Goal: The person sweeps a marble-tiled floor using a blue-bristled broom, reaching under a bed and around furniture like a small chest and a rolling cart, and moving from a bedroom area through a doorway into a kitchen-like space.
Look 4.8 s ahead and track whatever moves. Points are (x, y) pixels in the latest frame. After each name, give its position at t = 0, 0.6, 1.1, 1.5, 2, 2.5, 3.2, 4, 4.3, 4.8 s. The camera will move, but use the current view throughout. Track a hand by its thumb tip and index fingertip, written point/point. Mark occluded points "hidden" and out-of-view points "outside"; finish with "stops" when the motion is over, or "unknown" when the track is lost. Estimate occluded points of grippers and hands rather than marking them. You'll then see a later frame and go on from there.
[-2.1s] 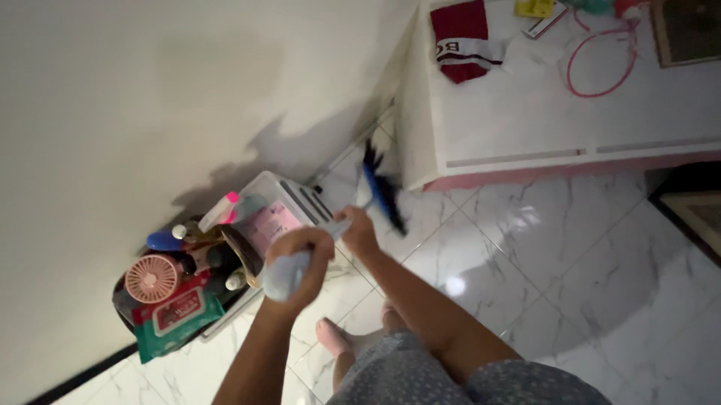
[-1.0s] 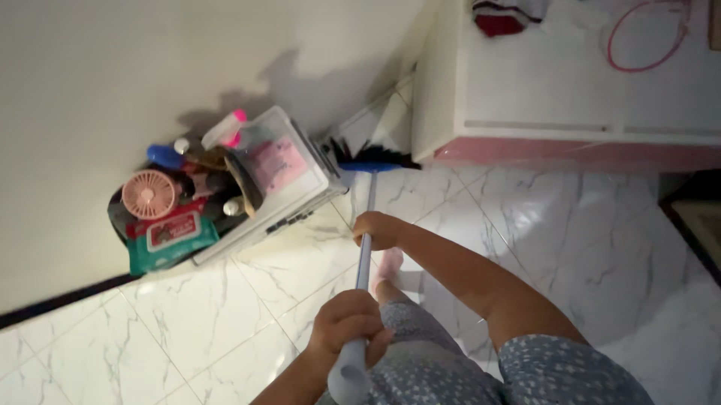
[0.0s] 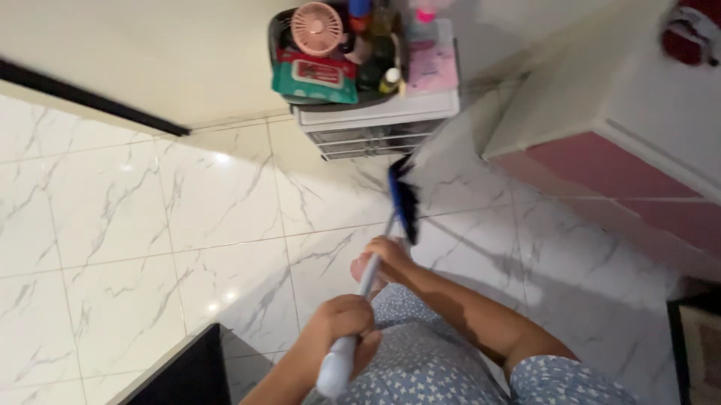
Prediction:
blue broom with black bristles: (382, 241) (271, 189) (215, 95) (228, 100) (138, 143) (138, 143) (138, 143) (138, 143) (138, 143) (121, 104)
small white drawer cart topped with toiletries: (370, 81) (370, 81) (370, 81) (370, 81) (370, 106) (372, 108) (395, 110) (422, 109) (429, 90) (429, 90)
left hand: (379, 333)/(361, 336) (233, 192)/(225, 182) (157, 25)/(140, 16) (178, 23)/(155, 7) (294, 132)/(297, 130) (310, 141)/(310, 130) (320, 136)/(328, 133) (326, 132)/(333, 128) (238, 136)/(211, 128) (84, 88)/(78, 86)
right hand: (362, 260)/(369, 258) (242, 228)/(242, 198) (372, 181)/(372, 176) (374, 182)/(373, 184) (427, 149)/(428, 153) (433, 144)/(429, 146) (450, 136)/(449, 136) (467, 130)/(465, 131) (397, 144)/(401, 145) (174, 157)/(182, 123)

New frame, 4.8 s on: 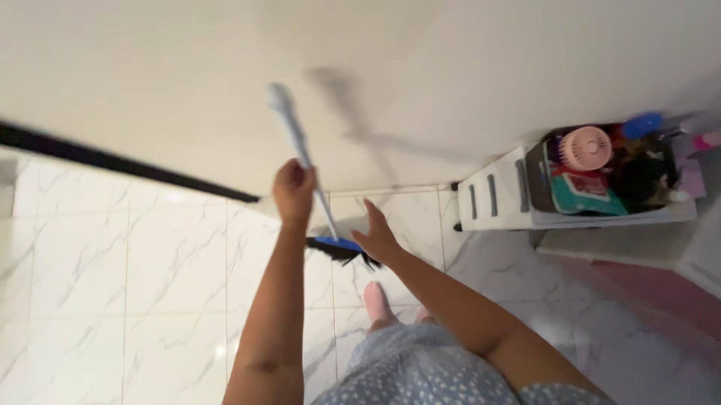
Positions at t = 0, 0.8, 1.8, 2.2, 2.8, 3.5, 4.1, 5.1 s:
blue broom with black bristles: (313, 180) (430, 288) (270, 302) (233, 310) (245, 306) (242, 307) outside outside
left hand: (313, 170)/(304, 167) (438, 341)/(427, 337) (250, 384)/(231, 401) outside (155, 402)/(173, 391) (235, 346)/(216, 353) outside outside
right hand: (352, 233)/(364, 202) (415, 294)/(420, 287) (284, 309)/(294, 302) (260, 314)/(266, 309) (261, 307)/(273, 298) (246, 309)/(255, 303) outside/(340, 395) outside

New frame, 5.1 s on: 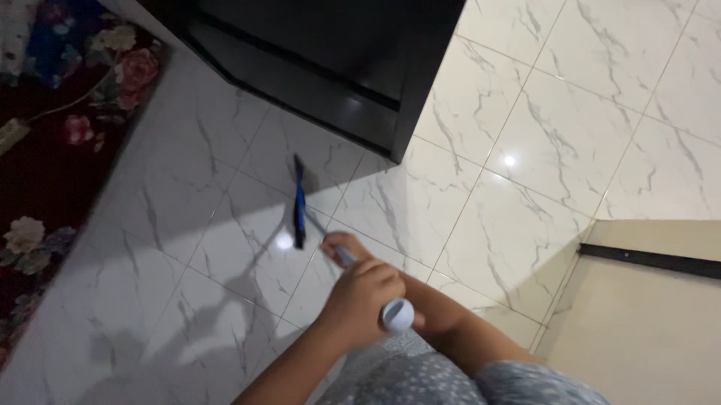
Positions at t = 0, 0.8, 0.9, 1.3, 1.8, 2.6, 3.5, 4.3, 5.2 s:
blue broom with black bristles: (338, 250) (447, 219) (463, 205) (558, 195) (576, 179) (631, 148) outside (567, 112) (505, 128)
left hand: (420, 331)/(393, 312) (466, 308)/(448, 291) (494, 273)/(483, 259) (588, 216)/(577, 200) (627, 209)/(614, 196) (687, 141)/(678, 121) outside (667, 157)/(648, 144) (552, 181)/(544, 173)
right hand: (323, 255)/(329, 256) (419, 240)/(425, 239) (426, 223)/(433, 225) (492, 213)/(506, 212) (529, 180)/(528, 190) (568, 163)/(572, 168) (643, 96)/(651, 109) (508, 137)/(520, 145) (459, 157)/(472, 160)

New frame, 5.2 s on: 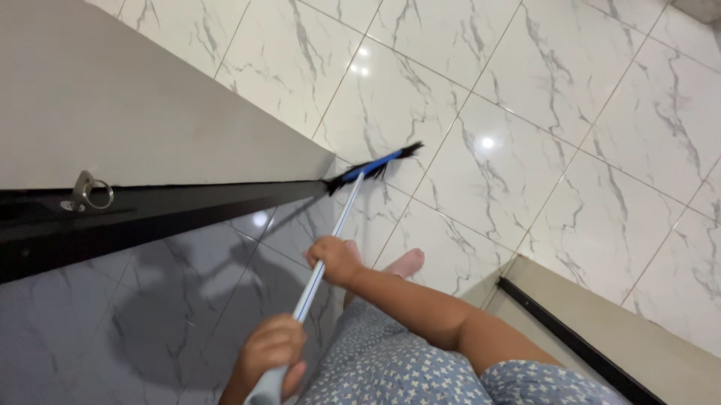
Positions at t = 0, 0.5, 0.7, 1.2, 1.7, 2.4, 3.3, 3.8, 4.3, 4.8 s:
blue broom with black bristles: (328, 250) (462, 254) (503, 230) outside outside outside outside outside outside outside
left hand: (307, 364)/(293, 362) (452, 361)/(427, 337) (534, 319)/(512, 304) outside outside outside outside outside outside outside
right hand: (307, 255)/(318, 260) (422, 241)/(436, 252) (466, 208)/(473, 224) (617, 128)/(621, 152) outside outside outside outside outside outside

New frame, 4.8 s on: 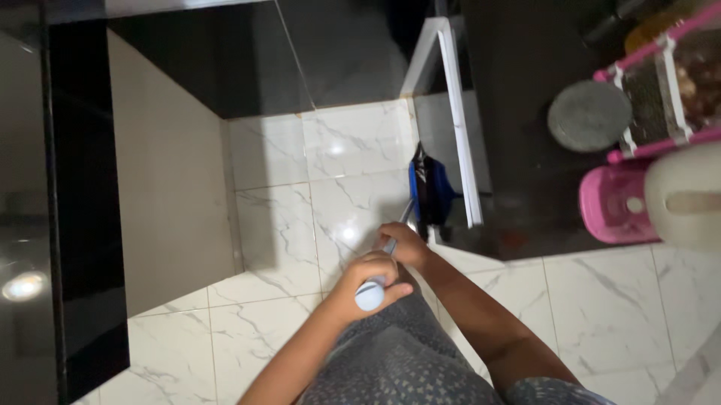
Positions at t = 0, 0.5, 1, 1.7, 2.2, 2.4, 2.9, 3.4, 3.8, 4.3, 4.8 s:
blue broom with black bristles: (392, 242) (354, 161) (369, 131) (358, 145) (299, 193) (290, 249) (279, 162) (229, 143) (249, 138) (281, 218) (305, 264)
left hand: (409, 289)/(382, 286) (400, 196)/(375, 205) (373, 117)/(368, 127) (375, 160)/(351, 168) (325, 199)/(315, 215) (330, 256)/(311, 276) (300, 168)/(285, 184) (245, 96)/(236, 122) (254, 123)/(252, 134) (304, 183)/(300, 205) (319, 213)/(322, 231)
right hand: (378, 250)/(380, 240) (341, 198)/(334, 176) (365, 161)/(364, 151) (360, 183)/(364, 173) (311, 215)/(312, 210) (309, 269)/(309, 263) (301, 178)/(299, 170) (268, 168)/(268, 167) (271, 151)/(272, 152) (311, 230)/(306, 226) (322, 268)/(324, 264)

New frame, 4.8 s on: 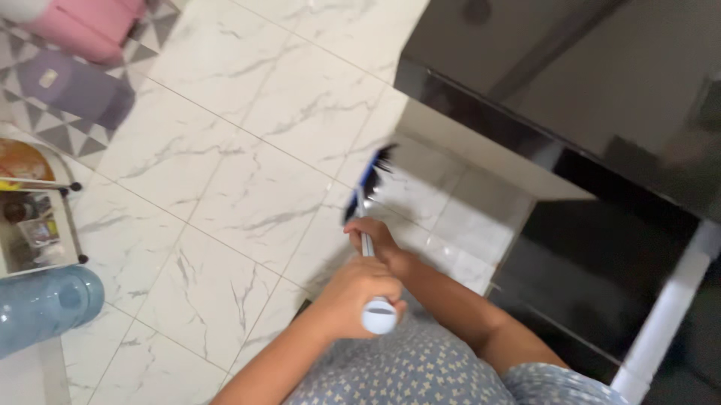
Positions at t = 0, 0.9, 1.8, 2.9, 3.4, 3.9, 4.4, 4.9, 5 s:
blue broom with black bristles: (366, 240) (358, 266) (245, 383) outside outside outside outside outside outside
left hand: (399, 313)/(382, 307) (420, 365)/(400, 368) outside outside outside outside outside outside outside
right hand: (353, 234)/(355, 236) (348, 266)/(349, 252) (283, 359)/(282, 349) outside outside/(85, 403) outside outside outside outside

